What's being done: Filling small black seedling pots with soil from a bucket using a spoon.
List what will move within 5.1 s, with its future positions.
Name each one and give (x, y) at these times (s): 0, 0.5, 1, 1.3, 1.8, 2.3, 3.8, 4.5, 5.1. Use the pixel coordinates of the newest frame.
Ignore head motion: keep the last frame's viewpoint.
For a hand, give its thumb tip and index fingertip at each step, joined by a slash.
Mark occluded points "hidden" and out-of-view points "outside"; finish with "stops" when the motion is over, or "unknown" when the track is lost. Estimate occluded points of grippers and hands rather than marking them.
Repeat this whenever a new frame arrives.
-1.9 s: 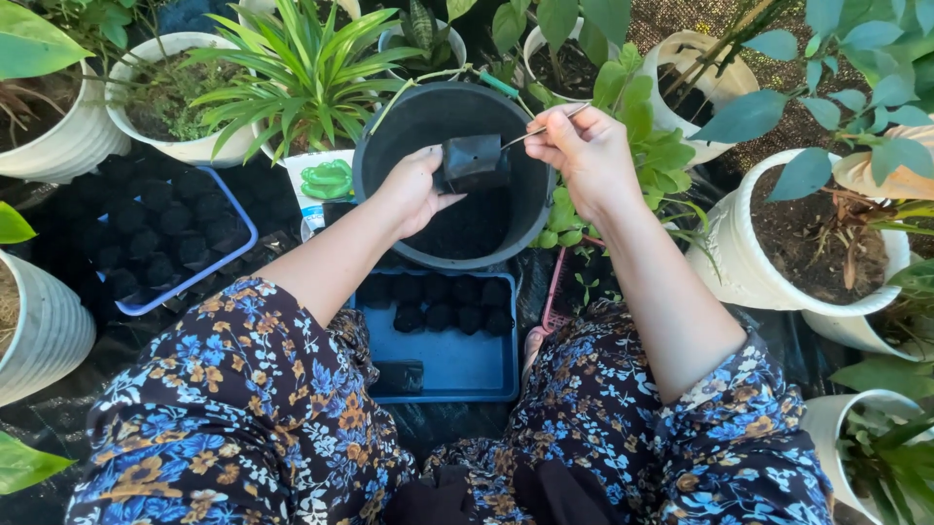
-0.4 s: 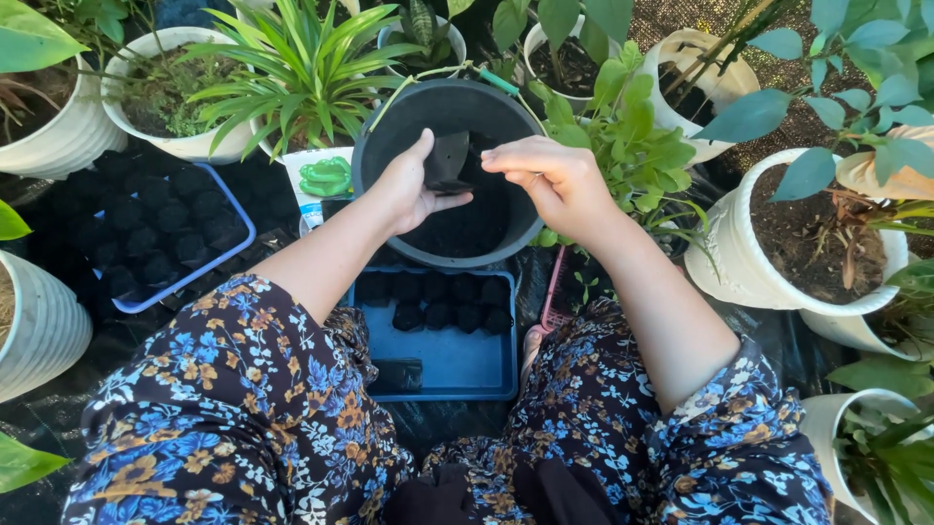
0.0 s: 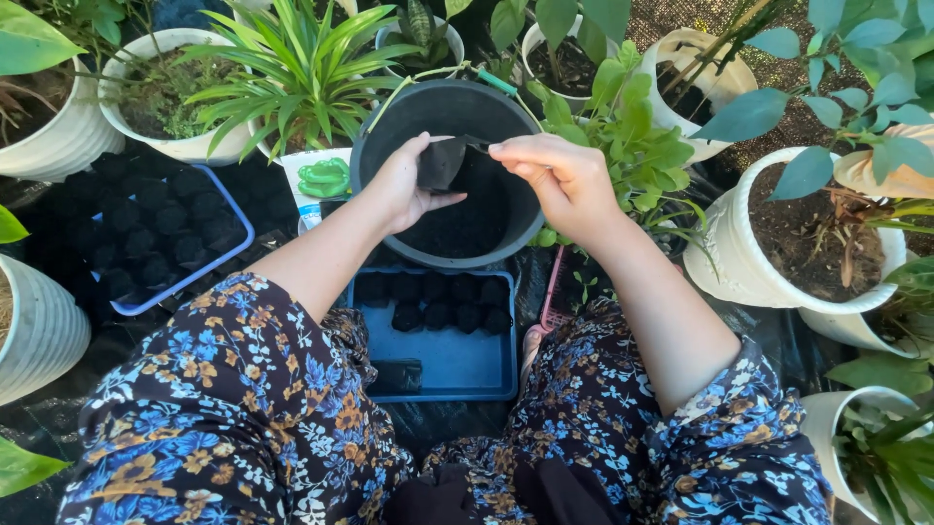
small black plastic seedling bag: (442, 163) (402, 138) (407, 155) (417, 165) (410, 180) (412, 181) (405, 173) (427, 183) (433, 188)
metal spoon: (485, 146) (547, 123) (475, 196) (473, 219) (500, 224) (510, 228) (516, 162) (459, 177) (460, 181)
left hand: (426, 129)/(455, 136) (379, 116)/(403, 107) (385, 127)/(413, 118) (391, 138)/(420, 132) (382, 152)/(411, 147) (385, 152)/(413, 148) (372, 147)/(399, 146) (407, 148)/(432, 154) (418, 154)/(439, 158)
right hand: (518, 153)/(496, 154) (589, 112)/(571, 113) (481, 194)/(481, 196) (479, 221)/(476, 224) (509, 203)/(499, 216) (526, 204)/(511, 215) (598, 110)/(560, 131) (475, 191)/(466, 190) (471, 194)/(464, 191)

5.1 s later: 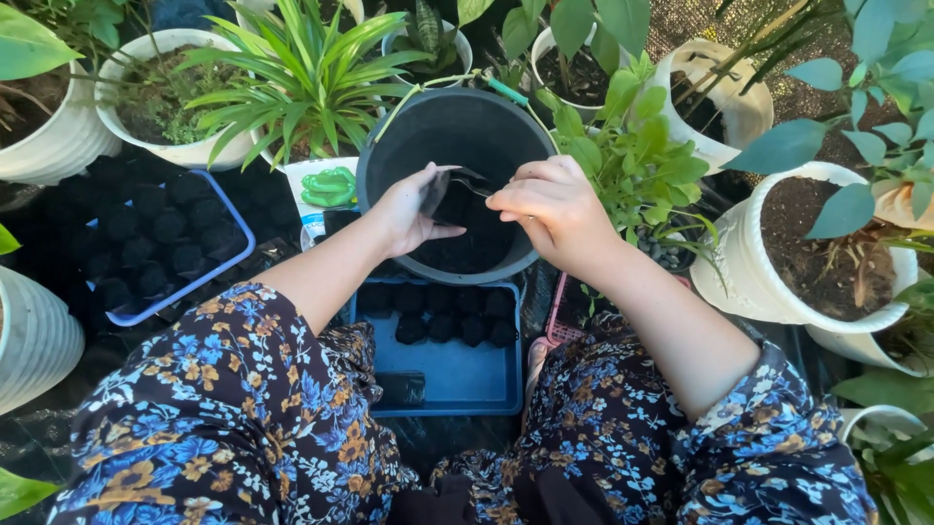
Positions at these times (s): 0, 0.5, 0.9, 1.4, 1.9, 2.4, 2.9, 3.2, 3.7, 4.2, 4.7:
small black plastic seedling bag: (448, 195) (406, 185) (408, 183) (410, 192) (415, 201) (415, 201) (409, 199) (410, 198) (436, 208) (441, 214) (444, 213)
metal spoon: (486, 191) (517, 152) (469, 203) (460, 237) (497, 233) (503, 244) (510, 219) (527, 190) (478, 194) (481, 216) (472, 212)
left hand: (435, 162)/(454, 166) (384, 152)/(407, 159) (397, 153)/(412, 155) (395, 162)/(418, 154) (396, 176)/(423, 168) (395, 173)/(421, 165) (387, 173)/(413, 162) (384, 172)/(410, 161) (426, 183)/(450, 175) (433, 182)/(460, 176) (433, 180)/(465, 179)
right hand: (498, 204)/(490, 201) (555, 135)/(532, 144) (481, 198)/(473, 198) (465, 229)/(457, 235) (521, 209)/(503, 219) (529, 222)/(511, 231) (547, 183)/(524, 200) (595, 141)/(560, 160) (507, 195)/(492, 200) (514, 221)/(496, 221) (481, 224)/(480, 220)

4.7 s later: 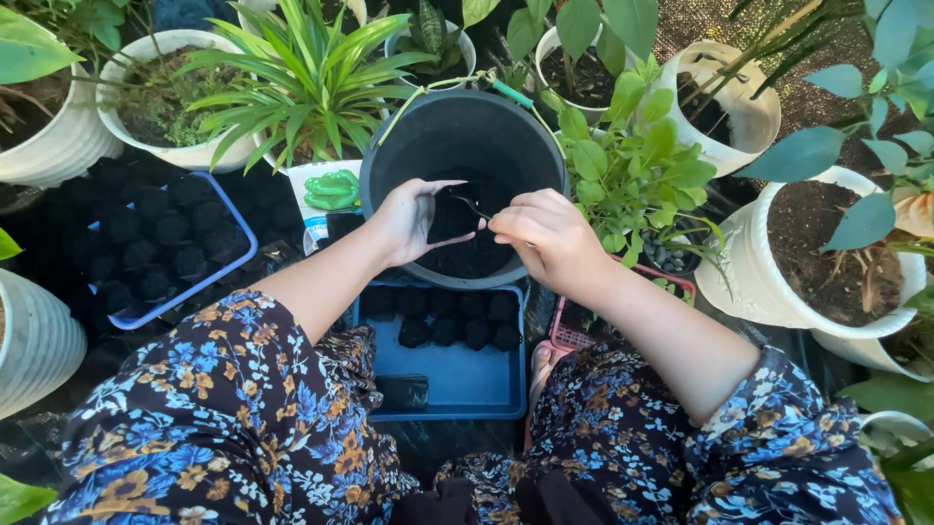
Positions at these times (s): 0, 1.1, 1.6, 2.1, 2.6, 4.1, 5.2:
small black plastic seedling bag: (451, 214) (448, 209) (440, 202) (413, 183) (404, 164) (415, 180) (445, 204)
metal spoon: (482, 214) (479, 219) (479, 214) (503, 180) (495, 220) (502, 255) (511, 186)
left hand: (440, 181)/(472, 180) (436, 178)/(463, 184) (422, 168)/(444, 171) (386, 161)/(412, 158) (366, 146)/(397, 148) (391, 151)/(412, 156) (424, 172)/(453, 176)
right hand: (491, 227)/(490, 223) (491, 238)/(483, 232) (492, 235)/(485, 229) (540, 210)/(528, 209) (494, 216)/(491, 217) (529, 234)/(514, 240) (545, 166)/(527, 178)

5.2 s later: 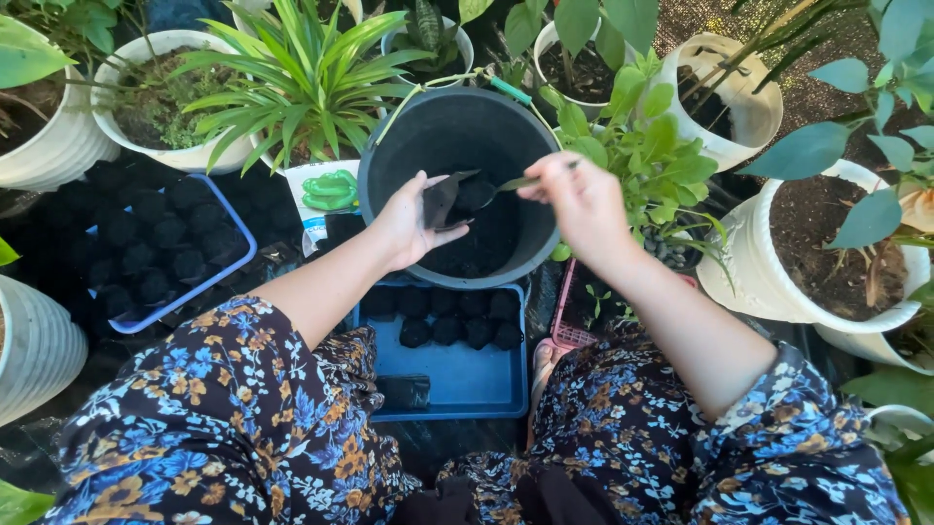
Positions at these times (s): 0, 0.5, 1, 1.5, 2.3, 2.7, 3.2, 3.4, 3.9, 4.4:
small black plastic seedling bag: (445, 201) (446, 222) (452, 221) (450, 223) (451, 225) (448, 216) (406, 186) (403, 186) (403, 195) (404, 195)
metal spoon: (512, 184) (489, 212) (487, 210) (480, 222) (489, 219) (482, 219) (516, 158) (514, 185) (474, 240) (476, 247)
left hand: (424, 169)/(454, 173) (434, 181)/(468, 185) (440, 181)/(460, 183) (442, 186)/(473, 189) (444, 184)/(480, 191) (449, 169)/(468, 169) (378, 167)/(397, 168) (378, 164)/(398, 169) stops
right hand: (547, 163)/(528, 175) (521, 230)/(505, 226) (515, 232)/(500, 228) (499, 242)/(492, 240) (514, 234)/(503, 230) (505, 254)/(495, 244) (558, 172)/(535, 174) (527, 175)/(518, 177) (480, 237)/(474, 236) (488, 233)/(477, 239)

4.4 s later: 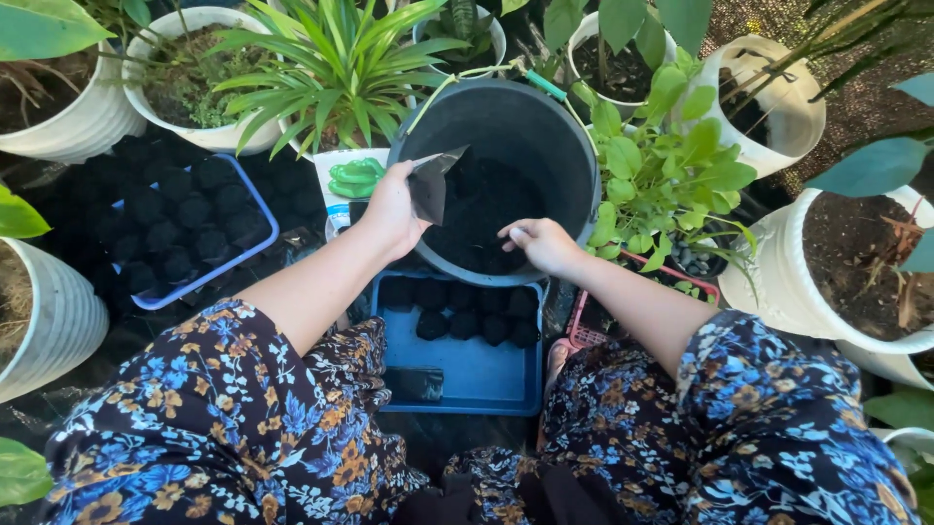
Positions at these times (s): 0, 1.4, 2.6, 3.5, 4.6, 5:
small black plastic seedling bag: (432, 187) (435, 181) (476, 208) (475, 221) stops
metal spoon: (501, 244) (554, 200) (526, 208) (526, 236) (520, 223) (513, 222)
left hand: (409, 157)/(427, 167) (405, 157)/(419, 161) (453, 164)/(488, 172) (470, 173)/(503, 184) (456, 173)/(495, 176) (457, 177)/(495, 181)
right hand: (514, 230)/(501, 236) (615, 165)/(584, 177) (561, 234)/(545, 226) (561, 257)/(542, 249) (554, 250)/(536, 241) (549, 244)/(532, 239)

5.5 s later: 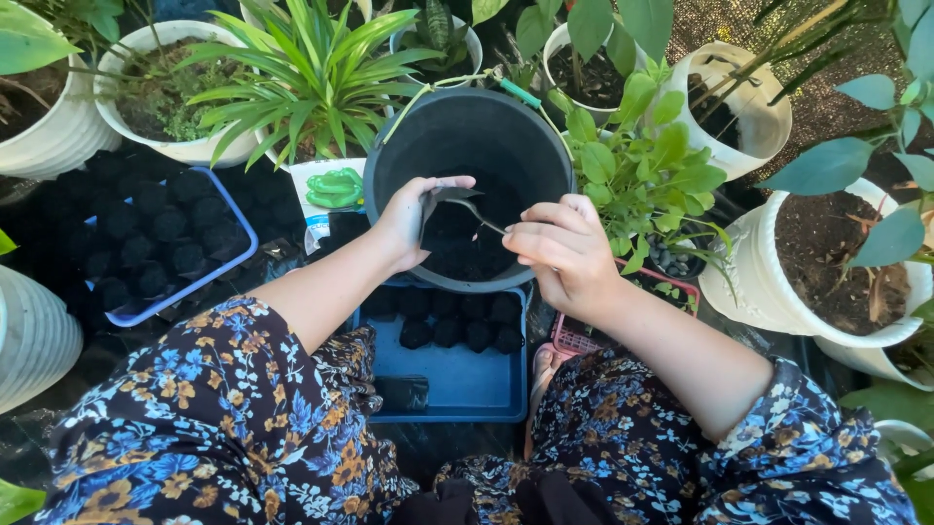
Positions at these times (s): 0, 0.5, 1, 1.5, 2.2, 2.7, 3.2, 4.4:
small black plastic seedling bag: (448, 220) (445, 213) (408, 193) (402, 202) (404, 200) (416, 196) (415, 192) (448, 208)
metal spoon: (487, 223) (483, 220) (524, 171) (473, 226) (471, 247) (496, 251) (502, 229) (488, 220)
left hand: (428, 180)/(466, 180) (427, 176)/(466, 175) (391, 158)/(403, 163) (394, 153)/(401, 167) (382, 168)/(401, 172) (393, 162)/(408, 168) (386, 166)/(409, 162) (429, 174)/(458, 178)
right hand: (517, 247)/(501, 238) (507, 257)/(492, 242) (580, 209)/(549, 189) (483, 226)/(477, 224) (487, 237)/(471, 240) (523, 233)/(506, 238) (545, 206)/(521, 212) (499, 242)/(491, 237)

